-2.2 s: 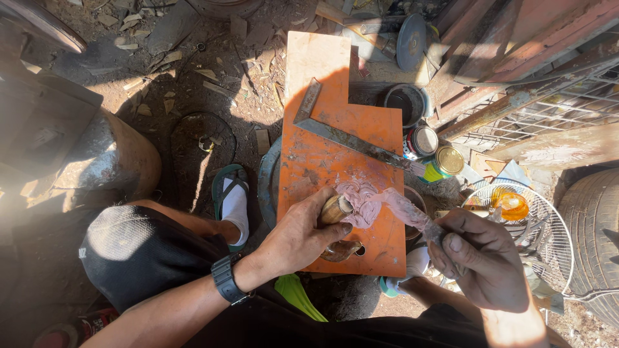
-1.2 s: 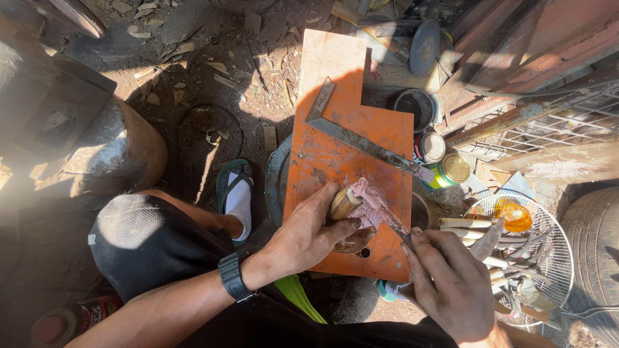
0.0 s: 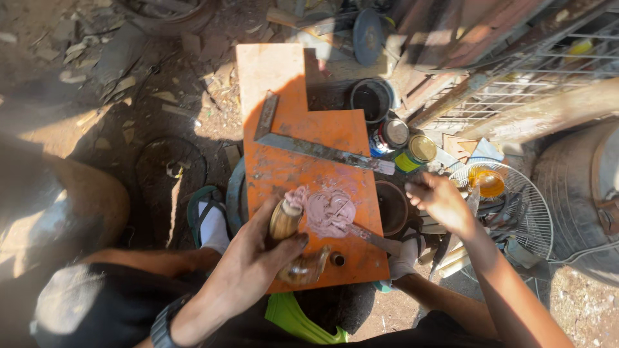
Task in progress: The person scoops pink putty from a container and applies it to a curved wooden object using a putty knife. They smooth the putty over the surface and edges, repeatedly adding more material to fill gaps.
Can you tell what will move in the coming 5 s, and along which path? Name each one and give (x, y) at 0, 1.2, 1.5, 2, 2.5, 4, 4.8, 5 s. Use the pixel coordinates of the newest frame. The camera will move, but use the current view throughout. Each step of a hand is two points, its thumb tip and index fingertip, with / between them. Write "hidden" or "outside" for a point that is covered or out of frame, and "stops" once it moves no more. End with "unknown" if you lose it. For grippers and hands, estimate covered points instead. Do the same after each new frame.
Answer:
curved wooden handle: (281, 237) (259, 236) (272, 224) (275, 240) (279, 235) (295, 235) (296, 240) (298, 243)
black water dipper: (370, 100) (382, 72) (415, 72) (421, 186) (398, 201) (401, 221) stops
left hand: (302, 242)/(303, 201) (265, 234)/(265, 214) (302, 233)/(292, 207) (304, 242)/(298, 225) (306, 236)/(303, 212) (322, 242)/(313, 221) (310, 244)/(312, 223) (306, 251)/(310, 223)
right hand: (412, 196)/(413, 190) (362, 108)/(364, 110) (403, 128)/(403, 132) (410, 226)/(411, 239) (385, 235)/(391, 241) (420, 201)/(415, 180) (337, 288)/(344, 212) (335, 269)/(339, 219)

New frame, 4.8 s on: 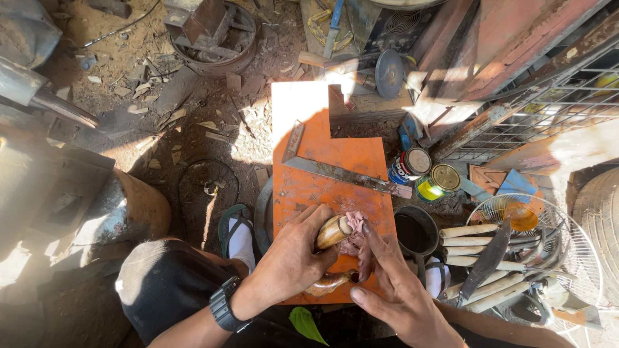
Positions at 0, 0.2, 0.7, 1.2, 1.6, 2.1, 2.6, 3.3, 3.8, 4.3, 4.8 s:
curved wooden handle: (322, 246) (323, 250) (321, 250) (324, 261) (327, 266) (326, 268) (326, 276) (327, 273) (329, 269) (327, 268) (329, 277)
left hand: (334, 251)/(336, 232) (330, 258)/(334, 232) (339, 256)/(337, 239) (343, 269)/(348, 249) (344, 278)/(352, 254) (344, 282)/(355, 256) (337, 294)/(353, 272) (345, 286)/(357, 261) (345, 277)/(346, 257) (346, 280)/(347, 259) (347, 287)/(353, 268)
right hand: (358, 293)/(365, 225) (357, 276)/(360, 230) (372, 281)/(370, 249) (369, 278)/(369, 243) (394, 279)/(400, 239) (369, 290)/(371, 252) (401, 285)/(402, 251) (379, 288)/(374, 254) (356, 293)/(354, 262) (372, 295)/(369, 256) (393, 286)/(397, 235)

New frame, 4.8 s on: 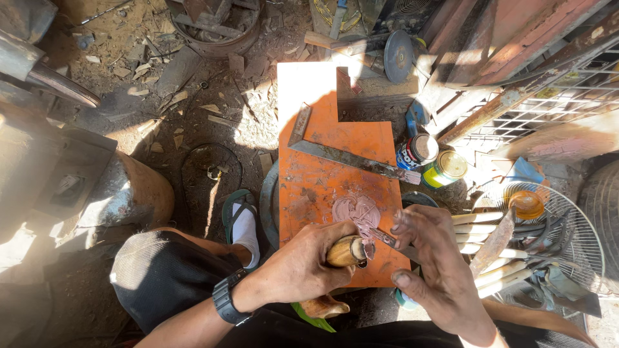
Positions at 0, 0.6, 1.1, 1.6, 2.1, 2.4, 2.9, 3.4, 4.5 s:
curved wooden handle: (332, 263) (328, 253) (328, 248) (326, 239) (333, 243) (330, 246) (330, 251) (324, 241) (327, 257)
left hand: (350, 274)/(356, 255) (349, 267)/(351, 248) (350, 257)/(344, 243) (353, 251)/(351, 231) (355, 252)/(360, 232) (353, 257)/(358, 234) (350, 259)/(349, 243) (348, 247)/(347, 232) (347, 268)/(349, 252)
right hand: (398, 273)/(403, 222) (425, 246)/(422, 197) (416, 226)/(414, 221) (425, 227)/(422, 220) (378, 264)/(370, 231) (374, 257)/(361, 225) (381, 253)/(369, 235) (371, 280)/(358, 225) (375, 278)/(371, 238)

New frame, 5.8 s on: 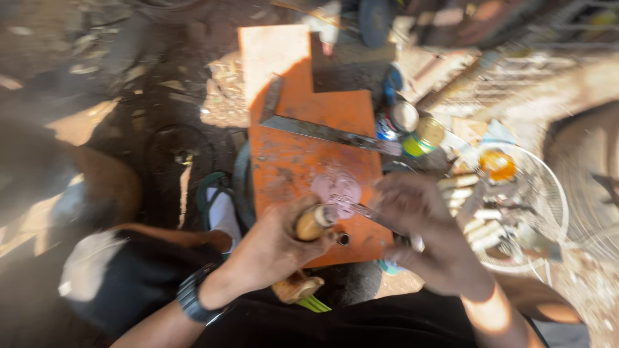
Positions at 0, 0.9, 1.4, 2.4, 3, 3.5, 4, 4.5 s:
curved wooden handle: (304, 236) (315, 217) (319, 221) (303, 199) (302, 198) stops
machete blade: (469, 206) (478, 202) (525, 202) (529, 182) (527, 193) (530, 199) (531, 217) (529, 211)
left hand: (334, 241)/(326, 230) (342, 227)/(336, 212) (348, 232)/(337, 217) (337, 229)/(329, 215) (328, 224)/(324, 210) stops
right hand: (388, 260)/(378, 217) (453, 213)/(449, 218) (565, 161)/(537, 178) (592, 135)/(539, 185) (563, 154)/(518, 197) (586, 161)/(513, 205) (606, 174)/(537, 219) (605, 170)/(534, 211)

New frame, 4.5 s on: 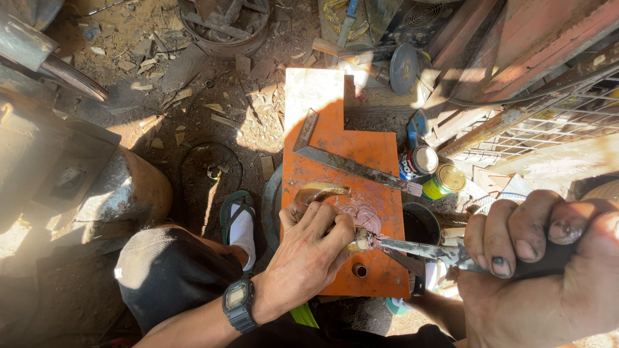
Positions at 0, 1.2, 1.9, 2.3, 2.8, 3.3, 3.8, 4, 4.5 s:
curved wooden handle: (327, 217) (307, 206) (317, 209) (323, 212) (312, 201) (321, 209) stops
machete blade: (546, 257) (542, 264) (521, 216) (517, 213) (519, 215) (528, 230) (529, 235) (528, 239) (522, 242)
left hand: (351, 250)/(351, 233) (333, 233)/(334, 215) (346, 239)/(342, 222) (352, 241)/(342, 212) (335, 232)/(338, 212) (344, 244)/(347, 215) (342, 244)/(346, 219) stops
right hand: (616, 227)/(550, 257) (611, 232)/(556, 268) (454, 211)/(443, 204) (443, 210)/(434, 206) (498, 203)/(476, 206) (552, 219)/(525, 222) (539, 222)/(520, 224) (544, 226)/(520, 227) (531, 227)/(510, 230)

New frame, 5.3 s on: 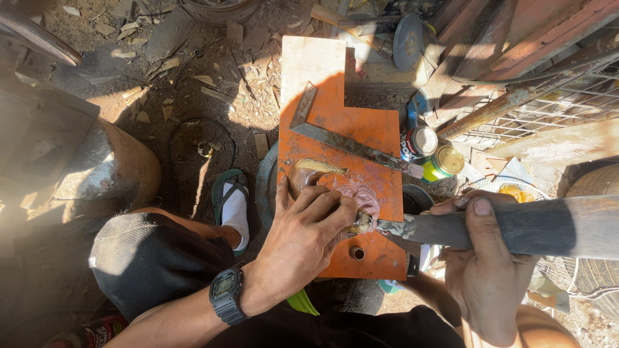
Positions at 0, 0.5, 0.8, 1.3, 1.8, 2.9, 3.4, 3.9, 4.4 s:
curved wooden handle: (317, 195) (318, 197) (322, 194) (320, 191) (322, 191) (336, 206) (334, 205) (336, 210) (332, 210)
machete blade: (517, 228) (530, 234) (548, 243) (540, 238) (543, 235) (545, 237) (544, 244) (537, 235) (526, 235)
left hand: (343, 231)/(353, 205) (347, 228)/(346, 211) (344, 228)/(345, 205) (329, 226)/(348, 202) (342, 235)/(359, 207) (360, 242)/(361, 209) (358, 245)/(360, 213) (359, 253)/(368, 222) (356, 251)/(364, 223)
right hand: (481, 207)/(474, 202) (502, 207)/(487, 208) (591, 222)/(563, 227) (557, 208)/(543, 212) (505, 200)/(494, 208) (531, 209)/(516, 210) (562, 217)/(548, 215) (531, 209)/(524, 211) (473, 207)/(468, 204)

